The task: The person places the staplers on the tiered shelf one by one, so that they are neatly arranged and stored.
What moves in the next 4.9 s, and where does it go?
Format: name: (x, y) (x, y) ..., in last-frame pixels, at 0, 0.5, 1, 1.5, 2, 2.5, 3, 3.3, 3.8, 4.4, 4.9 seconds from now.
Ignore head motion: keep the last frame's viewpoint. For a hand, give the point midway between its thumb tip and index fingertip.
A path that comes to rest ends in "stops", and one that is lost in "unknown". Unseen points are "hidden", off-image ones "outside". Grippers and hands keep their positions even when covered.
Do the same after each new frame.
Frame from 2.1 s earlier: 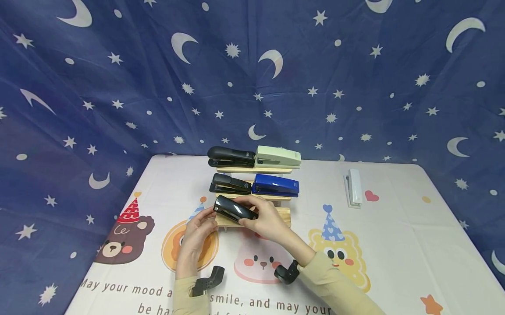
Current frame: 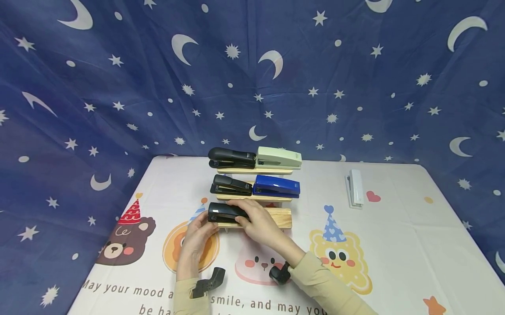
right hand: (230, 209) (239, 210) (256, 210) (273, 209) (294, 209) (315, 208) (336, 206) (349, 202) (361, 192) stops

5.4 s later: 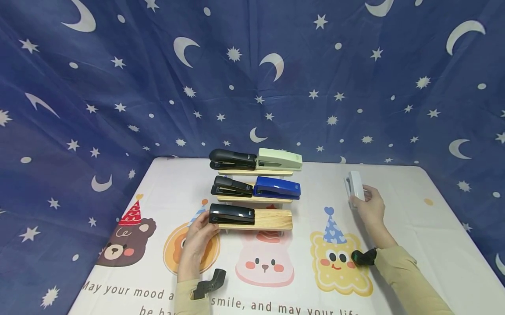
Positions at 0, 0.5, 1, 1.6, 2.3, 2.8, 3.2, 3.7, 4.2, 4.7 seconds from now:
white stapler: (355, 189) (354, 190) (350, 193) (346, 199) (342, 204) (339, 208) (335, 212) (326, 212) (314, 213) (303, 214)
right hand: (359, 191) (360, 191) (357, 193) (352, 199) (347, 204) (347, 208) (343, 212) (335, 215) (323, 215) (311, 214)

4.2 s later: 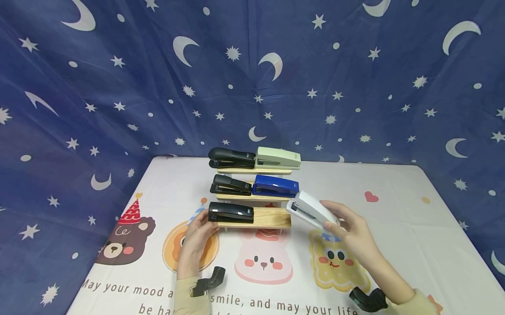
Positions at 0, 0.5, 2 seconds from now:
white stapler: (312, 211) (301, 212) (276, 215)
right hand: (322, 213) (309, 212) (283, 212)

